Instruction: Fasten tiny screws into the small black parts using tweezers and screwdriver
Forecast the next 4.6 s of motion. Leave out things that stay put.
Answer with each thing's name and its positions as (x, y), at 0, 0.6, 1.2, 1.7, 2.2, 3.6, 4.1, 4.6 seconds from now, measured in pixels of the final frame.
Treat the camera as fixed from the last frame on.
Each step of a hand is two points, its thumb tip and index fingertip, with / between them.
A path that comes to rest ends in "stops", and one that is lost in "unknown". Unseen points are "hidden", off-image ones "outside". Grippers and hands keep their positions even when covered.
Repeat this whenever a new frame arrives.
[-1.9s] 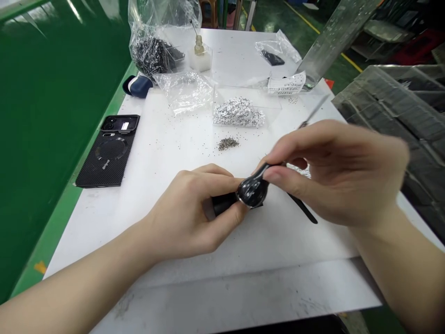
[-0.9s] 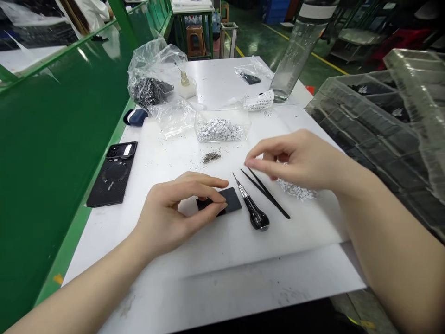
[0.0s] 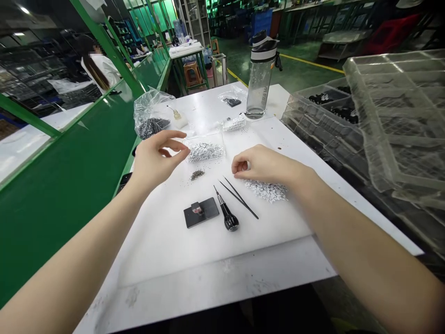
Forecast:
black tweezers: (241, 199) (241, 199) (241, 199) (241, 199) (241, 199) (223, 166) (220, 163) (223, 168)
left hand: (188, 152)/(187, 139) (187, 160)/(191, 151) (201, 215)/(205, 204) (202, 214)/(205, 206) (202, 221)/(203, 213) (200, 221)/(208, 212) (199, 219)/(205, 209) (200, 218)/(206, 208)
right hand: (239, 175)/(237, 178) (244, 169)/(235, 169) (198, 198)/(190, 201) (196, 204)/(190, 211) (198, 212)/(195, 211) (208, 162)/(208, 167) (200, 172)/(200, 172) (201, 177)/(199, 174)

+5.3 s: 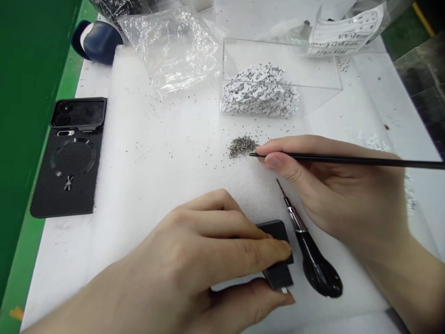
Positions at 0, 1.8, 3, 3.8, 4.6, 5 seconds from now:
small black part: (279, 276) (269, 245) (271, 248) (270, 245) (270, 247) (270, 243)
left hand: (294, 300)/(313, 270) (284, 265)/(295, 238) (288, 270)/(295, 265) (286, 269)/(289, 264) (286, 270)/(302, 277) (284, 268)/(294, 260)

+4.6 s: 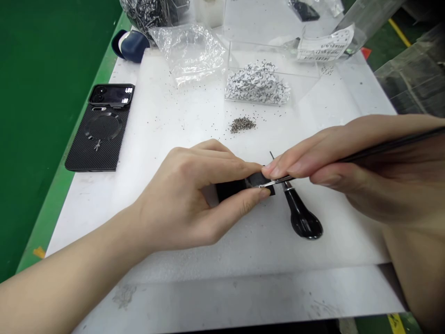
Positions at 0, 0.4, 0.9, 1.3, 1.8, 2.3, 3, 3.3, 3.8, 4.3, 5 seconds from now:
black tweezers: (356, 157) (363, 164) (373, 167) (354, 108) (329, 115) (329, 115) (327, 119) (326, 119) (327, 117) hidden hidden
left hand: (269, 197)/(280, 198) (268, 198)/(276, 191) (269, 197)/(279, 188) (267, 194)/(274, 175) (266, 195)/(272, 179) (267, 193)/(273, 181) (269, 194)/(275, 182) (267, 196)/(272, 184) (269, 195)/(274, 180) (268, 196)/(288, 181) (264, 197)/(281, 195)
right hand: (305, 172)/(294, 170) (297, 185)/(291, 178) (306, 179)/(297, 178) (275, 121)/(269, 116) (264, 128)/(257, 126) (264, 126)/(258, 125) (264, 129)/(258, 125) (262, 130)/(258, 126) (262, 129)/(256, 128) (336, 150)/(327, 158) (314, 179)/(299, 186)

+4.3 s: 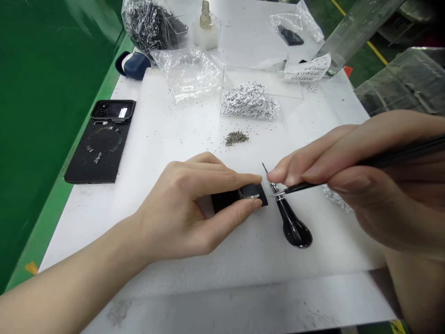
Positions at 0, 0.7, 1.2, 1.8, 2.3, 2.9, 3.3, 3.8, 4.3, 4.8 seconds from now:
black tweezers: (365, 166) (352, 187) (346, 188) (345, 186) (343, 181) (346, 175) (342, 197) (343, 193) (341, 192) (338, 190)
left hand: (260, 209)/(277, 194) (257, 209)/(271, 207) (258, 208)/(268, 200) (260, 210)/(268, 211) (259, 210)/(265, 211) (258, 210)/(266, 208) (256, 208)/(261, 210) (257, 207)/(259, 202) (256, 207)/(263, 201) (254, 209)/(263, 201)
right hand: (313, 171)/(307, 176) (296, 196)/(285, 200) (290, 197)/(283, 201) (291, 198)/(286, 199) (288, 194)/(283, 198) (296, 190)/(286, 196) (291, 209)/(283, 206) (292, 208)/(284, 207) (285, 205)/(282, 201) (287, 206)/(284, 199)

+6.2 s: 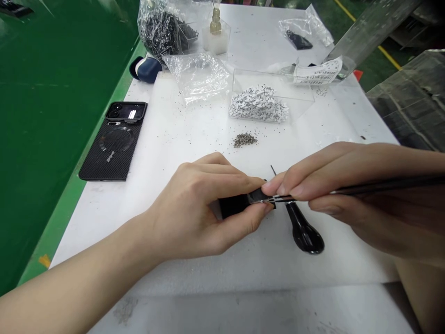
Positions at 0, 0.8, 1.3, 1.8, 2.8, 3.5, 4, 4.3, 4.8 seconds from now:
black bulb-handled screwdriver: (301, 224) (301, 224) (301, 224) (301, 224) (341, 197) (339, 185) (346, 188) (364, 184) (341, 188)
black tweezers: (359, 188) (359, 188) (365, 193) (396, 213) (318, 209) stops
left hand: (267, 209)/(272, 210) (268, 209)/(269, 211) (268, 210)/(272, 211) (265, 211)/(277, 196) (261, 214)/(278, 211) (262, 212)/(276, 218) (263, 214)/(280, 216) (262, 213)/(283, 214) (263, 214)/(274, 197)
right hand: (300, 202)/(297, 200) (305, 201)/(298, 199) (303, 205)/(292, 205) (338, 183)/(319, 181) (343, 159)/(352, 160) (331, 161)/(342, 168) unknown

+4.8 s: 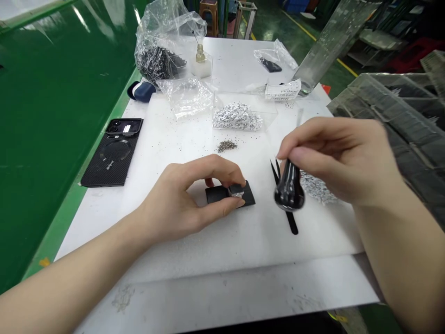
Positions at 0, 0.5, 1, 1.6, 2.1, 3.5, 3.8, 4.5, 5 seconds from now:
black bulb-handled screwdriver: (291, 176) (271, 187) stops
black tweezers: (286, 206) (286, 206) (286, 206) (286, 206) (286, 206) (286, 206) (287, 202) (334, 81) (273, 136)
small black part: (236, 190) (238, 192) (238, 192) (238, 192) (237, 189) (240, 195) (244, 197) (241, 196) (240, 195)
left hand: (239, 202)/(245, 187) (224, 180)/(225, 174) (231, 100)/(225, 88) (249, 93)/(239, 97) (243, 195)/(244, 181) (249, 203)/(259, 194) (249, 202)/(265, 192) (248, 205)/(263, 186) (244, 207)/(259, 194)
right hand: (280, 159)/(276, 165) (279, 167)/(269, 171) (291, 164)/(280, 162) (293, 158)/(285, 159) (301, 141)/(288, 141) (261, 171)/(268, 169) (272, 179)/(282, 173) (277, 114)/(262, 112) (240, 144)/(233, 139)

